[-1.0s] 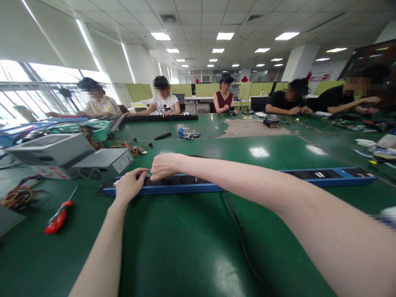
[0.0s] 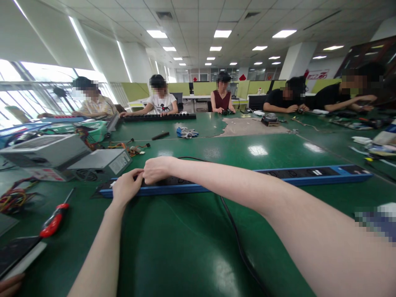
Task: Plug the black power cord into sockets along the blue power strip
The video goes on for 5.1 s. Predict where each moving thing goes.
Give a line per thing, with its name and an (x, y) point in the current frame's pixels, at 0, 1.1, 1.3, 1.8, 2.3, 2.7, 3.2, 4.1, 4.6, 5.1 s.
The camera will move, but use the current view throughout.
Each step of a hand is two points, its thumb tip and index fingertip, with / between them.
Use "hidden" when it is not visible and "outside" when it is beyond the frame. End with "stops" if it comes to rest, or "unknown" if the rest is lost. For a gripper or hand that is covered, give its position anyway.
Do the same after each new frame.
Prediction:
black power cord: (228, 212) (226, 210) (226, 210) (227, 211) (226, 209) (236, 214) (261, 197) (241, 219) (222, 234) (224, 236)
left hand: (143, 175)/(144, 172) (144, 173)/(145, 172) (144, 173)/(145, 171) (144, 173)/(145, 171) (145, 173)/(145, 172) (150, 169)/(153, 168) (224, 166)/(214, 146) (197, 175)/(200, 180) (192, 174)/(194, 176) (192, 174)/(193, 177)
right hand: (150, 178)/(155, 182) (166, 174)/(169, 177) (164, 177)/(168, 179) (162, 180)/(166, 182) (170, 143)/(167, 147) (202, 131)/(200, 121) (249, 132)/(244, 115) (212, 165)/(214, 164) (202, 173)/(204, 171) (202, 175)/(202, 173)

